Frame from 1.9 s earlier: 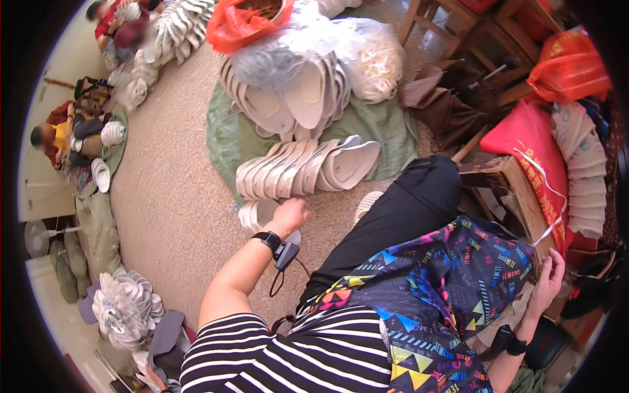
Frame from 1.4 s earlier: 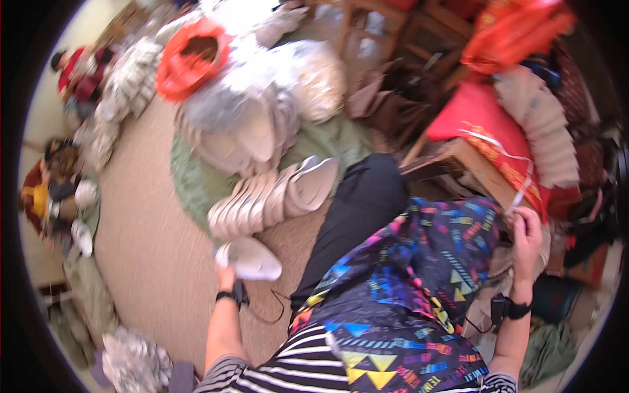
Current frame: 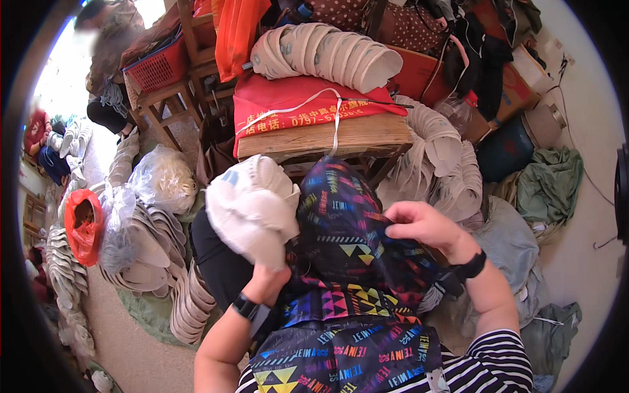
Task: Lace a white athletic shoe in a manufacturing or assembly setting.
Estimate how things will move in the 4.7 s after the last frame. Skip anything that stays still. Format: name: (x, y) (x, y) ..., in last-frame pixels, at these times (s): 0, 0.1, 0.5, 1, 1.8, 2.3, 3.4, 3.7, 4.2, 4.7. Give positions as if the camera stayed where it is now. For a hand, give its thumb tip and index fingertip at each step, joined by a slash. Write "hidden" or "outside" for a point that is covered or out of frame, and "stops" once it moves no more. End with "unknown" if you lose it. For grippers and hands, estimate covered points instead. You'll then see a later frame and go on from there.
white and blue shoe upper: (253, 206) (232, 237) (294, 269) (236, 229) (396, 162) (387, 152) (347, 200) (334, 193) (338, 194) (346, 190)
white shoe upper, lining showing: hidden (227, 268) (296, 307) (234, 276) (300, 164) (277, 78) (276, 92) stops
left hand: (269, 230)/(279, 221) (271, 247)/(285, 236) (272, 269)/(283, 249) (300, 259)/(292, 224) (266, 122)/(267, 111) (255, 79)/(243, 66) (339, 188)/(318, 165) (323, 188)/(304, 160) (323, 189)/(303, 163) (342, 195)/(335, 160)
right hand: (388, 235)/(385, 229) (419, 270)/(412, 266) (417, 328)/(417, 326) (361, 197)/(340, 221) (431, 146)/(400, 140) (429, 132)/(401, 126) (366, 174)/(365, 160) (409, 202)/(403, 205) (413, 256)/(417, 252) (423, 230)/(424, 230)

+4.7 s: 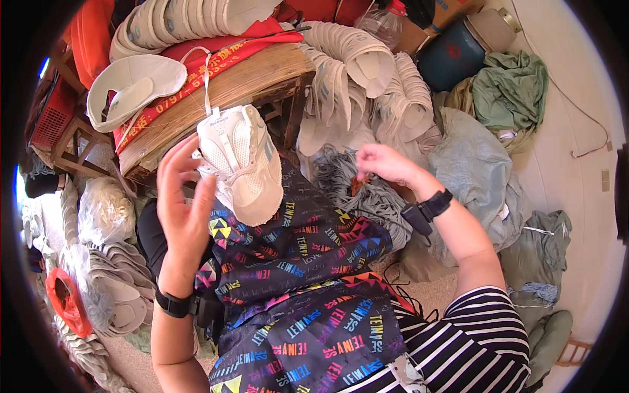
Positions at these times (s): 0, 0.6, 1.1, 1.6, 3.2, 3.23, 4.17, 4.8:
white and blue shoe upper: (241, 162) (241, 162) (241, 162) (244, 163) (250, 163) stops
gray-blue shoelace: (360, 177) (286, 162) (241, 191) (262, 159) (252, 160) (248, 161) (261, 170) (263, 164)
left hand: (215, 182)/(195, 143) (220, 219)/(236, 227) (245, 195)/(255, 203) (242, 190)/(236, 171) (236, 184)/(223, 160) (234, 181)/(222, 159) (110, 328)/(107, 323) (100, 324)/(100, 325)
right hand: (357, 168)/(358, 167) (353, 115)/(358, 115) (249, 192)/(242, 185) (255, 163)/(261, 154) (245, 159)/(254, 159) (246, 158)/(254, 156) (345, 165)/(339, 168) (459, 123)/(456, 122)

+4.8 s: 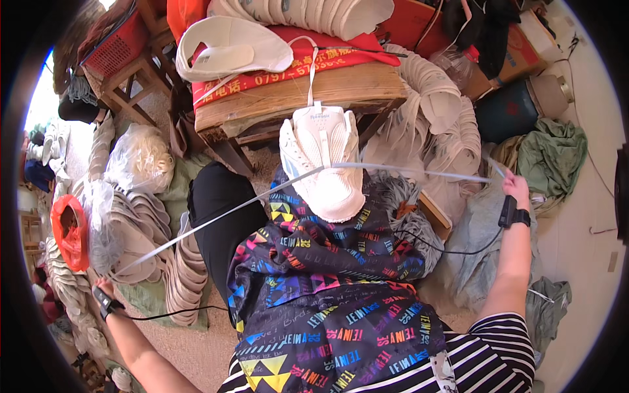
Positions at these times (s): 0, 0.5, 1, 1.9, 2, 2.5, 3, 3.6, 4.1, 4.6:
gray-blue shoelace: (329, 166) (321, 168) (317, 167) stops
left hand: (108, 268)/(108, 269) (146, 215)/(148, 205) (287, 174)/(291, 177) (297, 184)/(294, 173) (293, 182)/(293, 163) (290, 186)/(289, 171) (295, 184)/(293, 173) (297, 189)/(296, 174) (301, 182)/(297, 169) (299, 185)/(292, 173)
right hand: (505, 170)/(502, 169) (447, 173)/(446, 170) (339, 167)/(340, 167) (333, 160)/(338, 168) (333, 159)/(338, 168) (327, 169)/(337, 166) (330, 168)/(325, 149) (339, 173)/(331, 150) (335, 169)/(332, 149) (336, 169)/(331, 149)

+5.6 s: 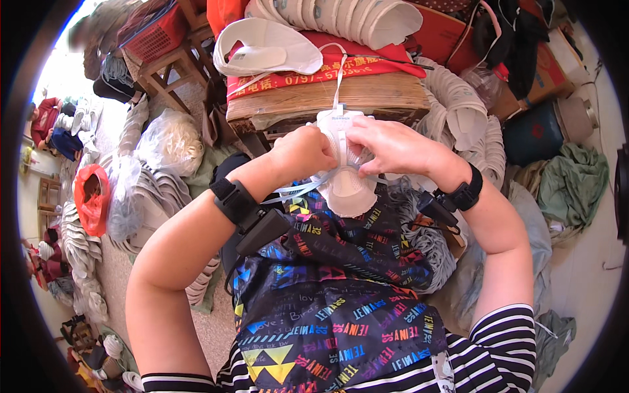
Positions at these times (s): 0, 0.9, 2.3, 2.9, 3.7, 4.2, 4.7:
white and blue shoe upper: (345, 163) (348, 168) (346, 165) (344, 165) (339, 157) (310, 160) (329, 162)
gray-blue shoelace: (343, 169) (355, 154) (348, 160) (337, 162) (363, 137) (338, 134) (332, 137)
left hand: (329, 165)/(320, 161) (353, 150)/(352, 143) (341, 139)/(348, 136) (324, 144)/(322, 122) (344, 146)/(366, 146) outside/(290, 30) outside
right hand: (366, 170)/(364, 149) (372, 180)/(370, 155) (357, 159)/(363, 154) (344, 153)/(344, 141) unknown

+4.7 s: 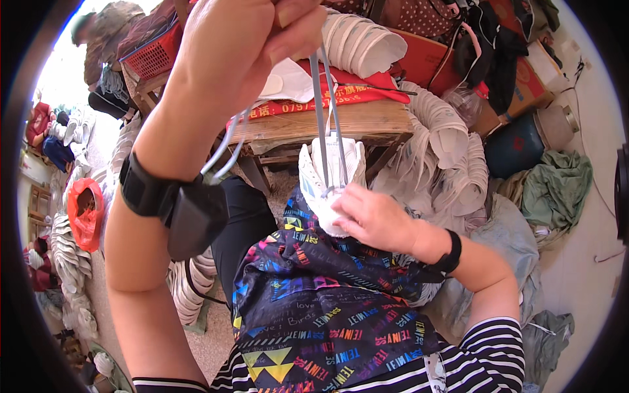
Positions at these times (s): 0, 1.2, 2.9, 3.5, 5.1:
gray-blue shoelace: (332, 162) (312, 161) (338, 189) (338, 190) (338, 185)
left hand: outside (192, 30)/(223, 29) (188, 170)/(195, 166) (314, 188)/(317, 198) (327, 174)/(320, 181)
right hand: (342, 222)/(341, 209) (318, 182)/(321, 184) (455, 162)/(450, 163) (360, 184)/(364, 192) (342, 170)/(347, 177)

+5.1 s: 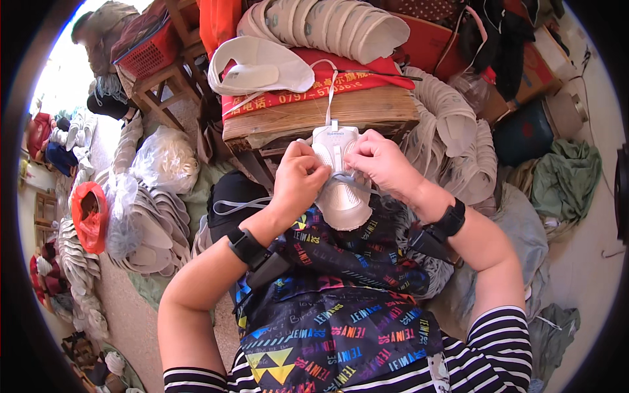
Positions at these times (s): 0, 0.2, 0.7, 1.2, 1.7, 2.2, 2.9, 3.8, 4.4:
gray-blue shoelace: (342, 177) (340, 178) (335, 169) (386, 140) (341, 174) (338, 177) (331, 182) (355, 166) (349, 172)
left hand: (330, 166)/(323, 173) (339, 143)/(337, 152) (319, 96)/(330, 106) (369, 134)/(360, 182) (318, 78)/(314, 132) (336, 80)/(327, 133) (333, 41)/(354, 109) (324, 188)/(322, 180) (269, 152)/(276, 156)
right hand: (346, 162)/(351, 168) (345, 164)/(347, 171) (337, 94)/(332, 111) outside (361, 180)/(360, 172) (354, 180)/(364, 177) (336, 192)/(337, 173) (483, 76)/(475, 69) (516, 87)/(512, 79)

